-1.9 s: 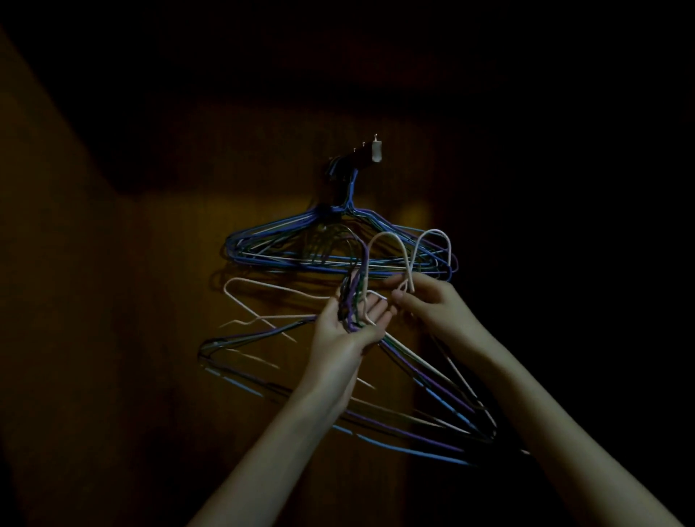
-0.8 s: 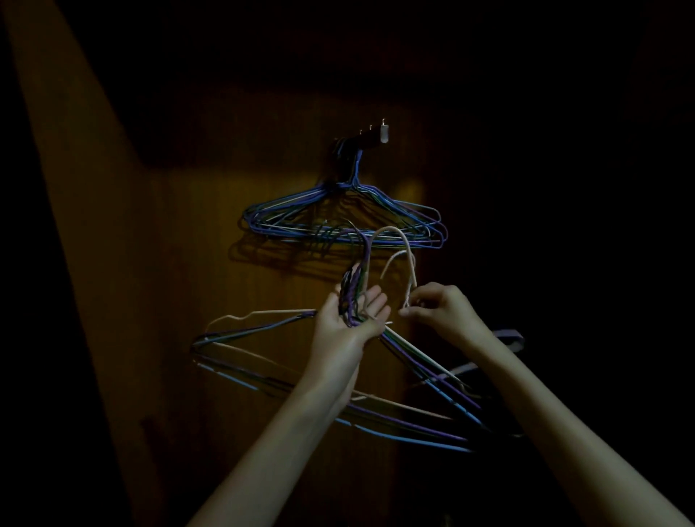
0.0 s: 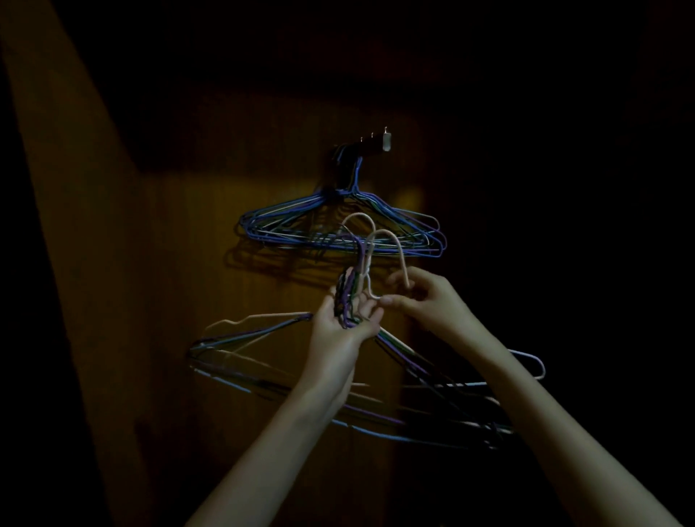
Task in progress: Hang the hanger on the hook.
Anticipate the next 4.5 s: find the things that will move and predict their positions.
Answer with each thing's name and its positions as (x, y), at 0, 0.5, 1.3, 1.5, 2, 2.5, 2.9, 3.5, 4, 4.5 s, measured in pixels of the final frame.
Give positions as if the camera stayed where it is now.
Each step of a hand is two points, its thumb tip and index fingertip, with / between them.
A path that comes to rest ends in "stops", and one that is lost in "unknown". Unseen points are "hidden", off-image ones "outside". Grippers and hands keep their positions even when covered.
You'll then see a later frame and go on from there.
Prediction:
white wire hanger: (386, 342) (364, 302) (374, 214) (376, 215) (380, 213) (363, 221) (360, 224) (358, 225) stops
cream notched wire hanger: (347, 359) (340, 319) (324, 256) (322, 252) (326, 253) (323, 250) (323, 249) (321, 259) (312, 284) (345, 279)
dark green wire hanger: (342, 369) (335, 325) (324, 261) (320, 259) (325, 257) (319, 255) (320, 254) (317, 264) (309, 290) (312, 307)
dark green wire hanger: (340, 369) (333, 328) (321, 263) (317, 261) (322, 259) (317, 257) (317, 256) (314, 265) (308, 292) (310, 309)
purple wire hanger: (340, 372) (333, 328) (321, 265) (316, 262) (322, 260) (317, 258) (317, 257) (314, 266) (308, 293) (310, 310)
worn light blue wire hanger: (337, 378) (330, 333) (319, 268) (315, 267) (321, 263) (316, 261) (316, 260) (313, 269) (307, 298) (308, 314)
left hand: (380, 323)/(357, 279) (365, 287)/(345, 243) (348, 227)/(328, 198) (343, 226)/(325, 197) (347, 224)/(327, 196) (341, 223)/(323, 194) (340, 222)/(325, 193) (338, 229)/(318, 202) (335, 256)/(316, 221) (337, 264)/(314, 226)
right hand: (378, 299)/(382, 286) (410, 289)/(411, 289) (418, 206)/(418, 210) (417, 210)/(418, 210) (424, 206)/(423, 208) (400, 203)/(400, 207) (395, 213)/(395, 215) (394, 215)/(400, 209) (356, 265)/(349, 269) (385, 258)/(384, 265)

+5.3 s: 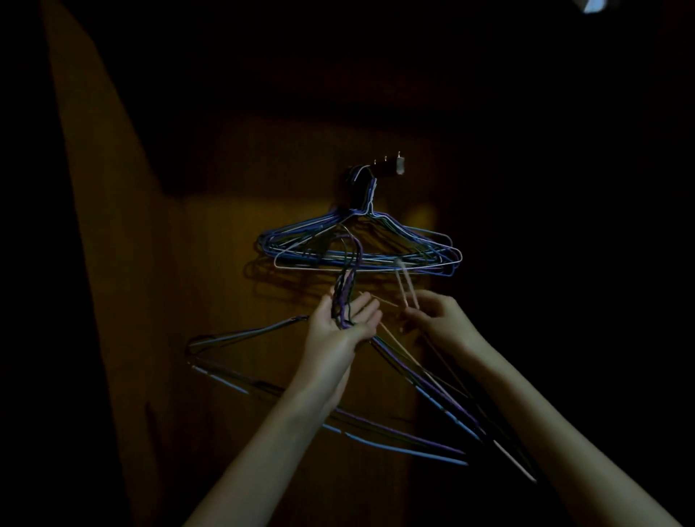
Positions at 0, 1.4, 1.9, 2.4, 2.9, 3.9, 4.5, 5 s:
cream notched wire hanger: (429, 364) (395, 358) (393, 335) (365, 348) (375, 272) (369, 241) stops
dark green wire hanger: (342, 375) (339, 407) (336, 396) (339, 381) (346, 326) (332, 280) (332, 289) (335, 310)
dark green wire hanger: (337, 377) (327, 414) (333, 399) (336, 383) (342, 329) (329, 282) (330, 291) (333, 313)
purple wire hanger: (337, 380) (330, 416) (334, 404) (337, 386) (342, 330) (331, 283) (331, 292) (335, 314)
worn light blue wire hanger: (333, 385) (324, 421) (331, 409) (334, 392) (340, 335) (329, 287) (330, 295) (333, 318)
left hand: (371, 330)/(344, 277) (359, 356)/(331, 297) (368, 352)/(342, 296) (374, 339)/(349, 295) (374, 284)/(349, 247) (355, 241)/(330, 213) (355, 250)/(327, 220) (361, 266)/(330, 234)
right hand: (405, 309)/(393, 299) (406, 312)/(409, 304) (392, 285)/(393, 285) (385, 322)/(390, 309) (436, 267)/(439, 266) (401, 229)/(405, 229) (407, 231)/(410, 219) (374, 278)/(366, 274)

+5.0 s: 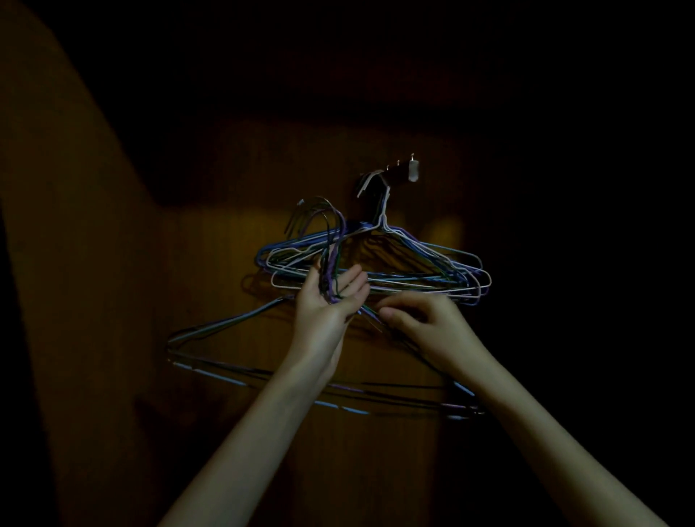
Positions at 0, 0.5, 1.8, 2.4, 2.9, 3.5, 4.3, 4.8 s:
dark green wire hanger: (326, 350) (352, 369) (395, 253) (384, 258) (380, 262) (380, 262) hidden hidden
dark green wire hanger: (324, 353) (333, 382) (329, 327) (337, 316) (331, 327) (328, 350) (422, 270) (402, 260)
purple wire hanger: (326, 354) (336, 386) (331, 330) (335, 319) (330, 329) (323, 355) (326, 345) (329, 321)
worn light blue wire hanger: (324, 360) (334, 389) (328, 334) (333, 323) (327, 333) (321, 361) (323, 353) (326, 328)
left hand: (361, 296)/(326, 254) (379, 324)/(352, 267) (360, 276)/(329, 237) (363, 270)/(332, 234) (359, 278)/(330, 240) (351, 301)/(327, 254) (358, 287)/(325, 239) (356, 268)/(327, 224)
right hand: (377, 311)/(368, 305) (395, 330)/(395, 342) (431, 226)/(427, 226) (421, 233)/(417, 231) (407, 256)/(405, 249) (369, 318)/(369, 320) (461, 240)/(459, 235) (430, 227)/(428, 226)

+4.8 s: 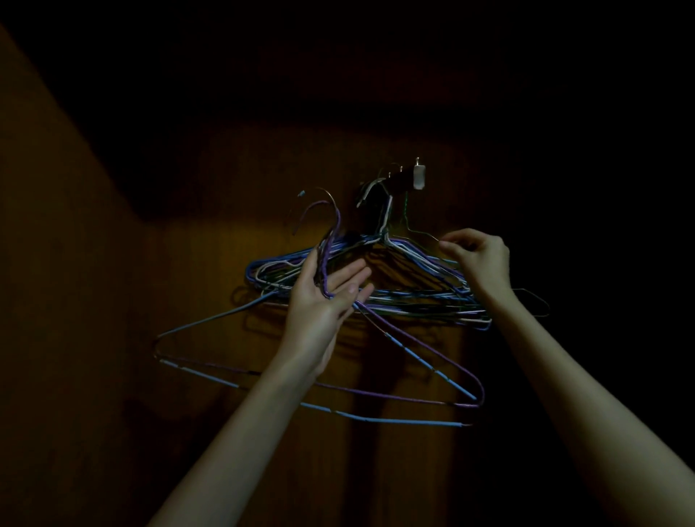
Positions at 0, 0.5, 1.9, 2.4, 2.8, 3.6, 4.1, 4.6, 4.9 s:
dark green wire hanger: (407, 277) (391, 277) (380, 289) (380, 289) (380, 289) hidden hidden hidden hidden
purple wire hanger: (324, 351) (331, 336) (333, 362) (377, 340) (425, 281) (389, 277) (384, 281) (379, 277) (379, 277)
worn light blue wire hanger: (320, 360) (331, 339) (314, 404) (333, 419) (327, 386) (333, 332) (340, 333) (337, 351) (341, 368)
left hand: (355, 288)/(321, 238) (358, 278)/(325, 232) (358, 316)/(311, 257) (377, 326)/(328, 258) (374, 303)/(334, 241) (366, 279)/(331, 223) (373, 280)/(342, 226) (380, 288)/(346, 227) (386, 297)/(346, 233)
right hand: (439, 240)/(436, 239) (424, 248)/(423, 249) (380, 331)/(372, 327) (430, 308)/(423, 306) (478, 244)/(475, 245) (426, 239)/(424, 240) (419, 250)/(422, 249) (433, 296)/(425, 289) (415, 346)/(414, 330)

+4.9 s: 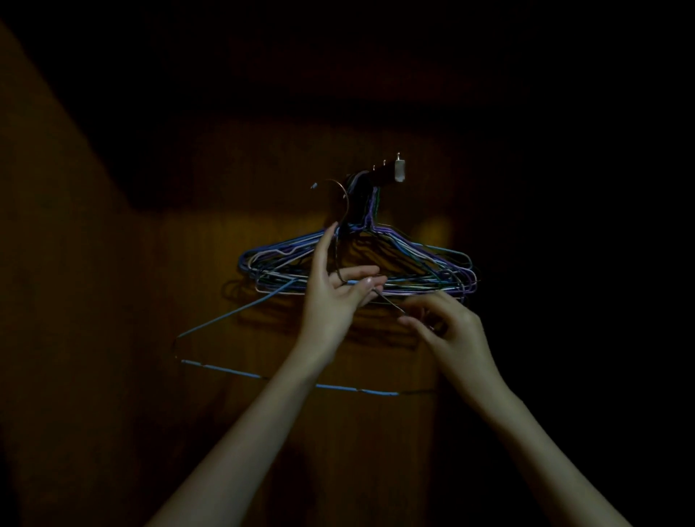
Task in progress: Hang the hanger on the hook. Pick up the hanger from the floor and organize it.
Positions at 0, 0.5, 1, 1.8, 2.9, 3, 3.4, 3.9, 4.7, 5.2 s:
worn light blue wire hanger: (335, 335) (371, 326) (404, 288) (375, 271) (357, 279) (344, 285) (344, 285) hidden hidden hidden
left hand: (372, 277)/(335, 222) (330, 290)/(330, 262) (362, 265)/(360, 230) (340, 260)/(337, 239) (331, 289)/(339, 261) (352, 307)/(360, 276) (569, 450)/(584, 397) outside unknown
right hand: (397, 320)/(397, 306) (436, 306)/(433, 296) (464, 268)/(460, 265) (417, 255)/(416, 253) (441, 324)/(450, 280) (464, 347)/(473, 300) outside unknown

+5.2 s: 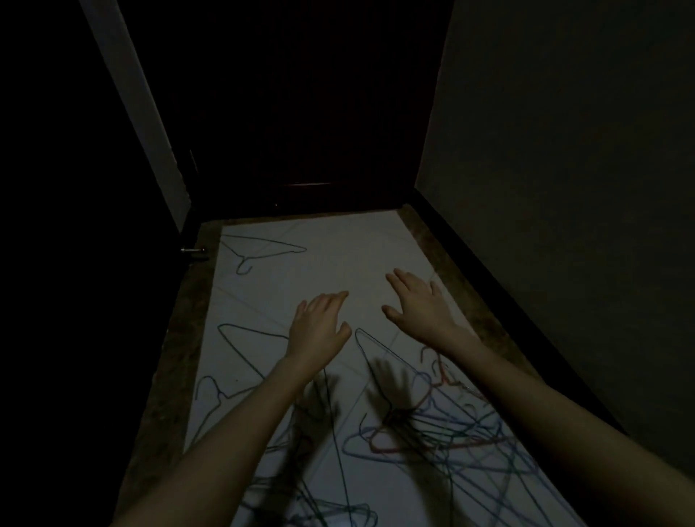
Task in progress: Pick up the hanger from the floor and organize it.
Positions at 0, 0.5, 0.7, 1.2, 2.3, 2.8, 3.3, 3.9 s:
teal green wire hanger: hidden (455, 492) (455, 492) (455, 492) (436, 500) (403, 450) (399, 440) (405, 443)
thin white wire hanger: hidden (484, 434) (484, 434) (484, 434) (484, 434) (484, 434) (484, 434) (491, 469)
red hanger: (440, 418) (440, 418) (440, 418) (440, 418) (440, 418) (440, 418) (440, 418) (455, 453)
left hand: (347, 318)/(344, 287) (370, 387)/(365, 356) (379, 402)/(374, 371) (412, 430)/(418, 404) (437, 419)/(440, 416) (401, 385)/(408, 384) (391, 380)/(400, 378) (400, 376)/(410, 377)
right hand: (384, 304)/(389, 269) (398, 368)/(398, 338) (421, 400)/(418, 371) (438, 455)/(442, 434) (440, 427)/(442, 425) (444, 422)/(448, 402) (441, 445)/(443, 427) (457, 461)/(455, 457)

